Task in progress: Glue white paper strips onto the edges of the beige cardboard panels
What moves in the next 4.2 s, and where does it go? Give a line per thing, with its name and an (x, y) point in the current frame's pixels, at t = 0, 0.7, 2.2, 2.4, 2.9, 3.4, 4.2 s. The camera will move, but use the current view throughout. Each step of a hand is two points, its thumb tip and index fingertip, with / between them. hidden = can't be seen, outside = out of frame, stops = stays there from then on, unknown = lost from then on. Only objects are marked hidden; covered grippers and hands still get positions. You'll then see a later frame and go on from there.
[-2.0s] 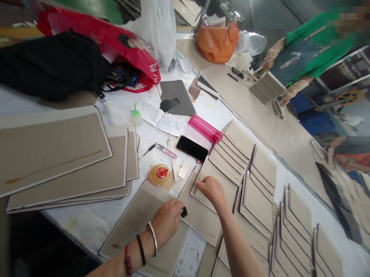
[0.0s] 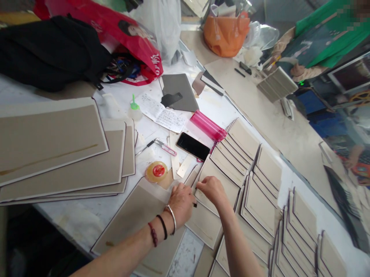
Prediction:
small black piece: (194, 204) (177, 243) (188, 214) (187, 203) (189, 191) (189, 185) (193, 195)
left hand: (192, 202)/(196, 207) (178, 240)/(180, 243) (195, 213)/(191, 210) (190, 200)/(186, 196) (189, 189)/(188, 184) (189, 182)/(188, 178) (193, 192)/(192, 191)
right hand: (200, 184)/(201, 188) (200, 185)/(201, 188) (195, 222)/(189, 217) (202, 193)/(204, 194) (200, 186)/(204, 183) (199, 184)/(202, 180) (199, 186)/(201, 182)

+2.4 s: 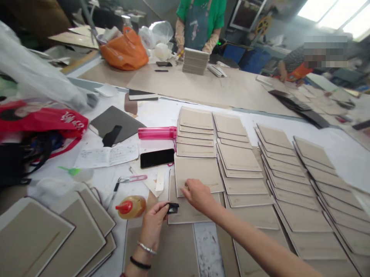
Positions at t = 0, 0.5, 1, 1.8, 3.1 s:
small black piece: (172, 208) (173, 197) (172, 191) (179, 196) (177, 237)
left hand: (171, 205)/(171, 203) (170, 195)/(169, 192) (170, 189)/(170, 186) (177, 194)/(178, 193) (174, 236)/(173, 232)
right hand: (183, 190)/(186, 188) (178, 185)/(182, 179) (177, 184)/(180, 178) (179, 185)/(180, 180) (181, 186)/(181, 181)

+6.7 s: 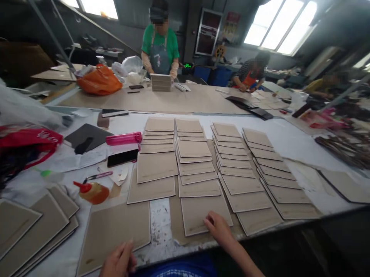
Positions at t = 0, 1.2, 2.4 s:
right hand: (207, 218)/(207, 223) (227, 194)/(225, 199) unknown

